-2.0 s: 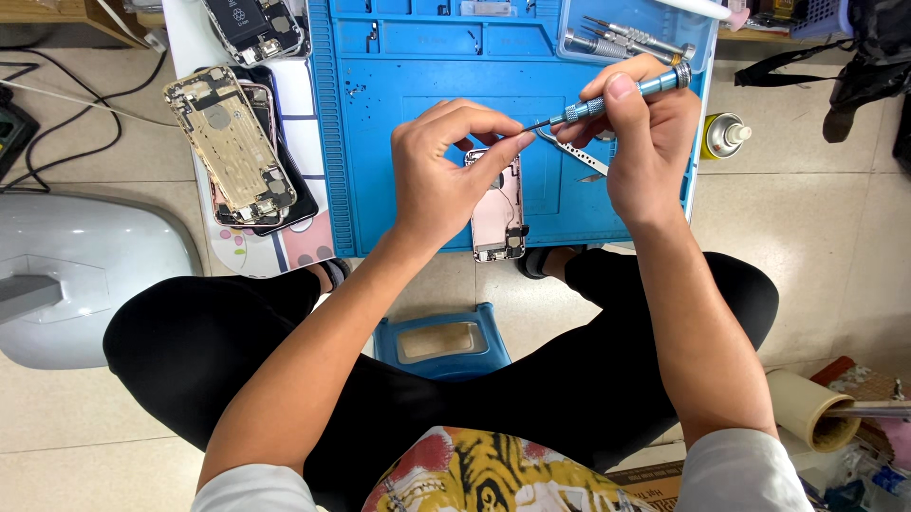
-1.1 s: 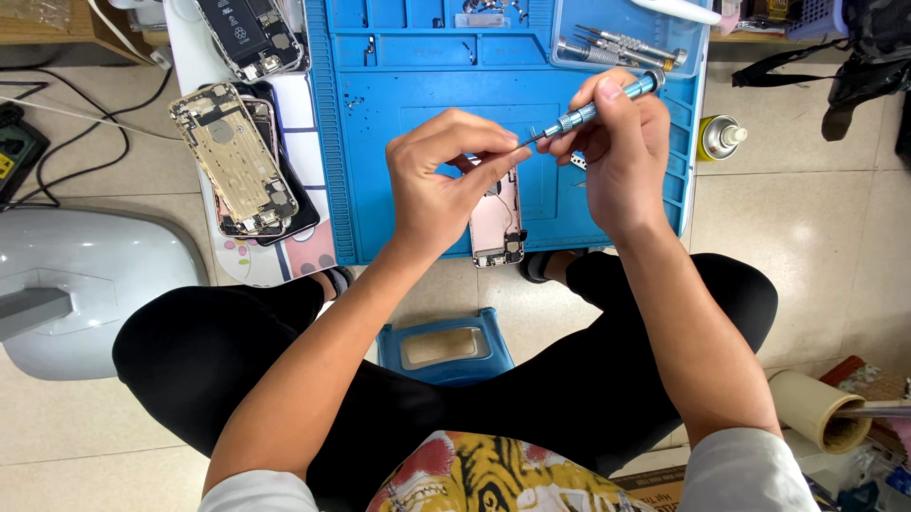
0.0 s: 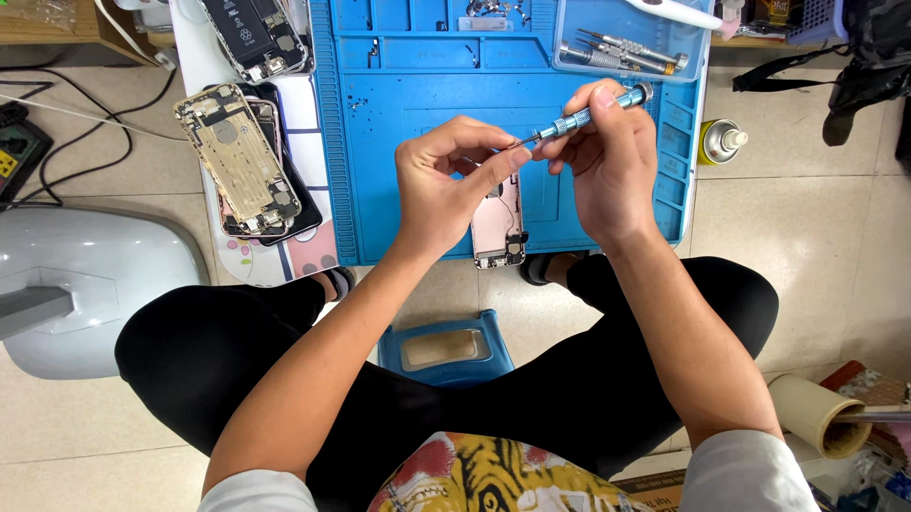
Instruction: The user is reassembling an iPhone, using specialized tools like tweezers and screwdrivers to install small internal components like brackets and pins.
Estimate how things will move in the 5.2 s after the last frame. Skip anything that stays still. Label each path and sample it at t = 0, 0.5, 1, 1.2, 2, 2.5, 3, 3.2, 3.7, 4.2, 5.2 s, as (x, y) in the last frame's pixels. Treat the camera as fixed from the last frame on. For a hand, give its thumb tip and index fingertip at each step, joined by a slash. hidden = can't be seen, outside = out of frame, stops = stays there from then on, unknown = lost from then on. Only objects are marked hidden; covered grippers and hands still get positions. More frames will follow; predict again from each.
blue precision screwdriver: (587, 115) (573, 133) (542, 145) (535, 149) (528, 148) (523, 155) hidden hidden hidden (506, 165) hidden
left hand: (524, 154)/(514, 145) (493, 219)/(487, 179) (498, 224)/(489, 175) stops
right hand: (598, 93)/(567, 117) (568, 118)/(550, 130) (520, 138)/(521, 148) (514, 142)/(517, 150) (506, 147)/(514, 152) (493, 147)/(511, 132) (502, 135)/(508, 139) (506, 147)/(504, 141) (502, 150)/(528, 161) (509, 152)/(531, 166) (500, 160)/(526, 165)

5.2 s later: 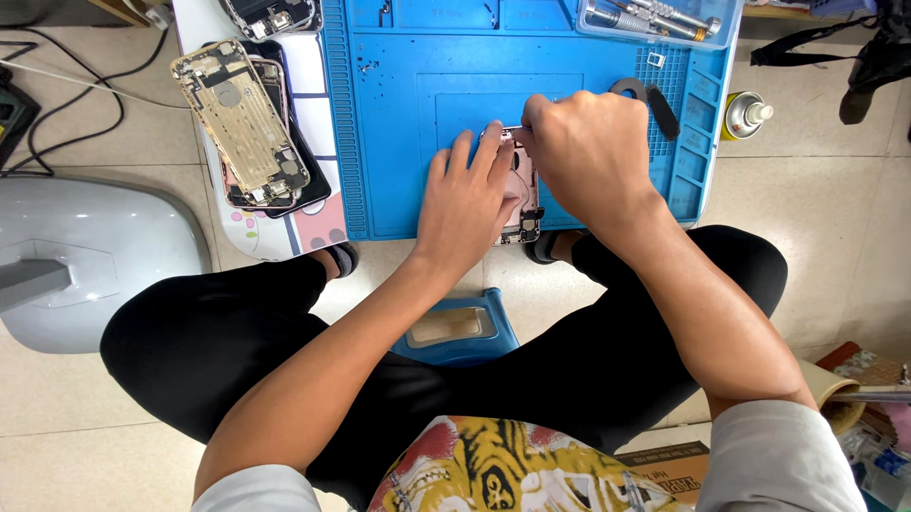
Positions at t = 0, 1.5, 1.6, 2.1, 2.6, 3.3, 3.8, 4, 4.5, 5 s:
blue precision screwdriver: hidden (570, 123) (569, 124) (568, 124) (591, 113) (619, 100) (687, 57) (679, 65) (719, 29) outside
left hand: (519, 198)/(505, 144) (525, 198)/(511, 140) (525, 198)/(511, 140) (531, 198)/(514, 137) (530, 198)/(518, 133) (532, 197)/(522, 140) (533, 198)/(529, 136) (532, 196)/(530, 136) (530, 204)/(533, 139) (516, 252)/(534, 140)
right hand: (522, 130)/(550, 136) (553, 116)/(560, 117) (554, 116)/(561, 117) (552, 117)/(559, 119) (570, 107)/(578, 110) (593, 91)/(602, 92) (675, 62)/(682, 36) (665, 69)/(676, 45) (720, 34)/(729, 26) (686, 0)/outside

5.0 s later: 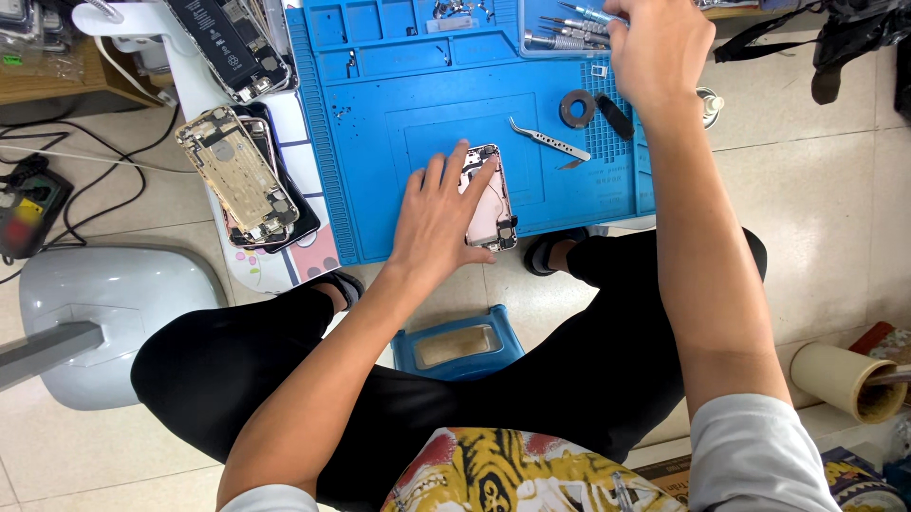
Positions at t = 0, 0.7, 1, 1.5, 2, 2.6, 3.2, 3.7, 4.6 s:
pink iPhone housing with loose wire: (484, 198) (485, 197) (479, 184) (454, 151) (443, 100) (419, 117) (419, 123) (395, 124) (223, 17)
left hand: (496, 261)/(493, 156) (491, 262)/(489, 167) (490, 255)/(480, 158) (473, 228)/(446, 125) (456, 164)/(346, 60) (406, 133)/(384, 100) (407, 136)/(386, 107) (397, 139)/(356, 113) (357, 160)/(331, 126)
right hand: (612, 18)/(610, 8) (618, 6)/(617, 1) (617, 5)/outside (501, 112)/(492, 120) (476, 152)/(479, 171) (466, 145)/(459, 163) (463, 144)/(461, 164) (419, 190)/(430, 125) (245, 71)/(267, 7)

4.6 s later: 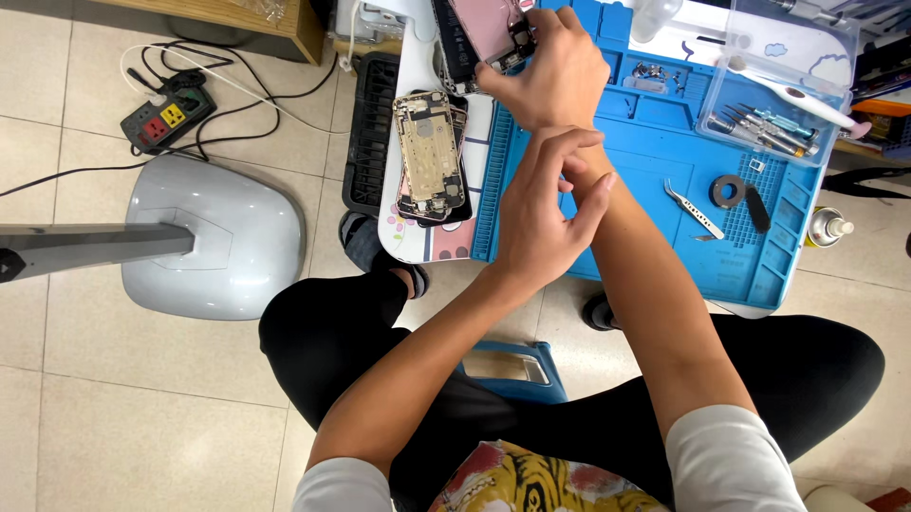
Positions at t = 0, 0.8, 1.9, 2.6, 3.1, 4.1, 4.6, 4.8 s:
pink iPhone housing with loose wire: (487, 20) (494, 43) stops
gold iPhone housing: (428, 151) (430, 151) (616, 203) stops
curved metal tweezers: (695, 212) (695, 212) (695, 212) (695, 212) (719, 217) (757, 200) stops
left hand: (607, 175)/(600, 141) (637, 199)/(639, 173) (607, 231)/(604, 181) (601, 235)/(604, 189) (613, 220)/(608, 167) (616, 222)/(609, 166) (617, 220)/(623, 163) (617, 222)/(626, 164)
right hand: (485, 68)/(526, 24) (453, 165)/(468, 178) (632, 222)/(634, 234) (707, 207)/(719, 197) (705, 215)/(709, 207) (813, 129)/(820, 128) (791, 137)/(808, 122) (788, 134)/(802, 118)

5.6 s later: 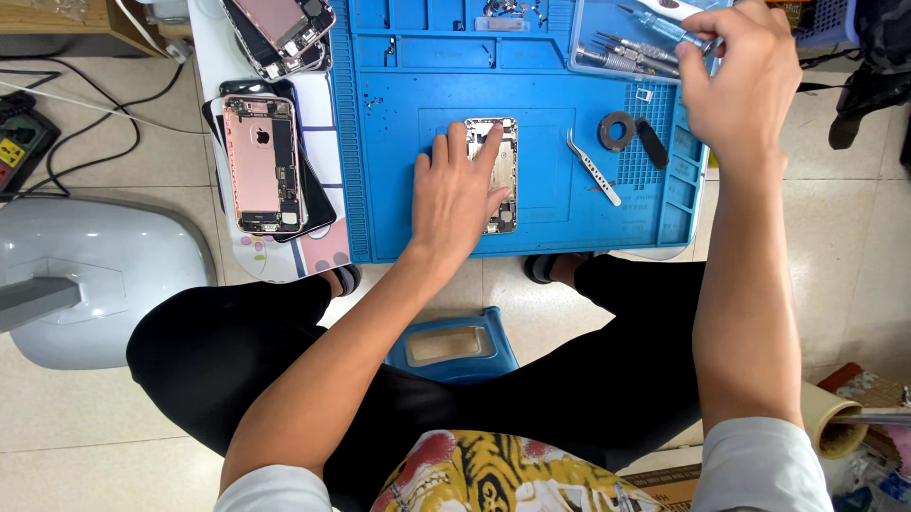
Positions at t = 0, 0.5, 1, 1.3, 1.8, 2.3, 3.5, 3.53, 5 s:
blue precision screwdriver: (668, 27) (595, 100) (586, 103) (559, 106) (544, 105) (537, 106) hidden hidden (518, 110)
right hand: (686, 43)/(688, 28) (595, 94)/(602, 98) (569, 106)/(584, 104) (544, 108)/(559, 106) (534, 103)/(546, 103) (532, 102)/(544, 104) (527, 111)/(506, 92) (522, 109)/(510, 90) (518, 104)/(525, 90)

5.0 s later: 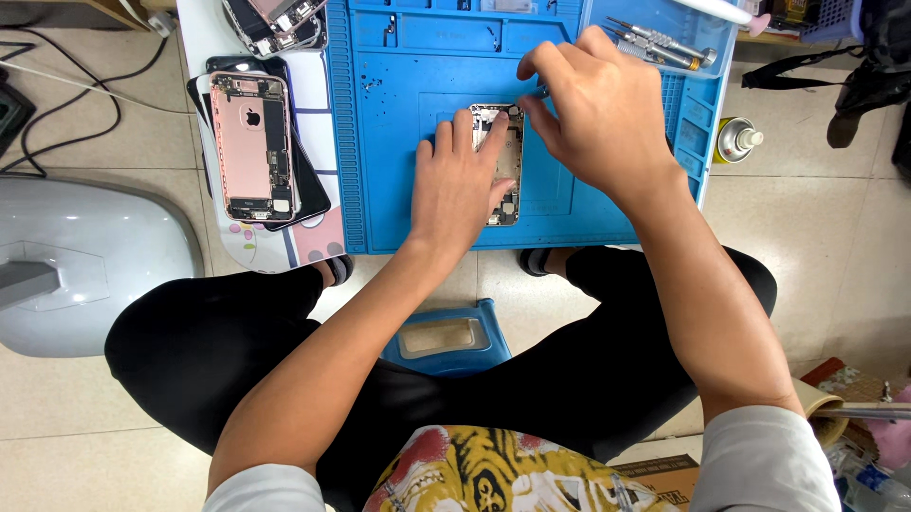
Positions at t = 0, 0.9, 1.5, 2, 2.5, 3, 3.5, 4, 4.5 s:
blue precision screwdriver: (541, 92) (542, 93) (549, 89) (596, 75) (593, 76) (596, 77) (595, 78) (603, 77) (625, 78)
left hand: (515, 181)/(500, 115) (515, 181)/(502, 114) (515, 182)/(501, 114) (519, 141)/(489, 106) (537, 124)/(511, 75) (538, 123)/(521, 61) (538, 123)/(519, 62) (536, 124)/(519, 66) (528, 147)/(513, 86)
right hand: (527, 90)/(535, 74) (527, 102)/(533, 74) (543, 97)/(539, 77) (576, 66)/(587, 66) (576, 67)/(583, 66) (576, 69)/(583, 69) (573, 70)/(581, 68) (583, 68)/(591, 64) (601, 65)/(623, 61)

